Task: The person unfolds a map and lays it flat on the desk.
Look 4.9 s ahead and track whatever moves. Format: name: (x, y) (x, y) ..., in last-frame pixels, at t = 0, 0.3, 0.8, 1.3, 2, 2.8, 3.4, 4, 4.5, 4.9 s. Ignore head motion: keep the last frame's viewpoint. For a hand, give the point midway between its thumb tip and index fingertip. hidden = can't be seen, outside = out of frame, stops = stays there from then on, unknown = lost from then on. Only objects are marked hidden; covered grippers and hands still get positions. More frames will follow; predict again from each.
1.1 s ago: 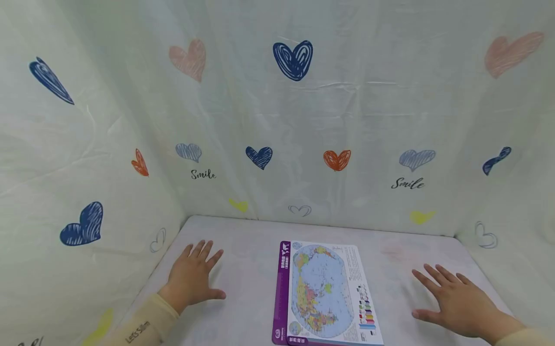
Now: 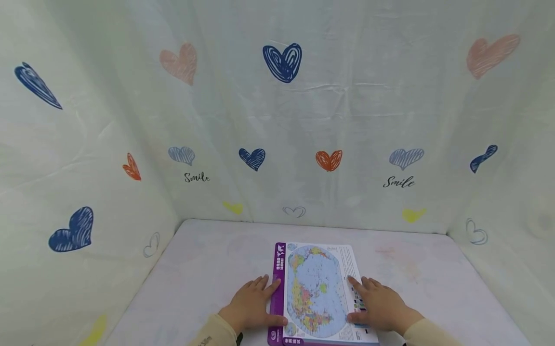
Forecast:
folded laminated world map: (319, 292) (319, 291) (319, 290) (319, 291) (318, 290) (317, 288) (317, 286) (315, 285) stops
left hand: (280, 304) (284, 304) (279, 295) (279, 292) (277, 296) (273, 295) (268, 294) (259, 292) (249, 290) (239, 290)
right hand: (349, 302) (348, 304) (348, 304) (349, 299) (351, 296) (351, 293) (357, 291) (363, 288) (368, 286) (374, 285)

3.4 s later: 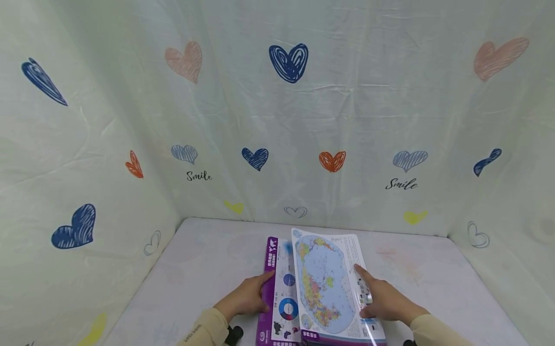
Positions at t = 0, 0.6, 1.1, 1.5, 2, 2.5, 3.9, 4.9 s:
left hand: (269, 294) (260, 292) (250, 290) (240, 289) (230, 288) (222, 289) (203, 288) (192, 289)
right hand: (358, 293) (364, 290) (370, 287) (375, 287) (381, 286) (387, 287) (410, 295) (429, 303)

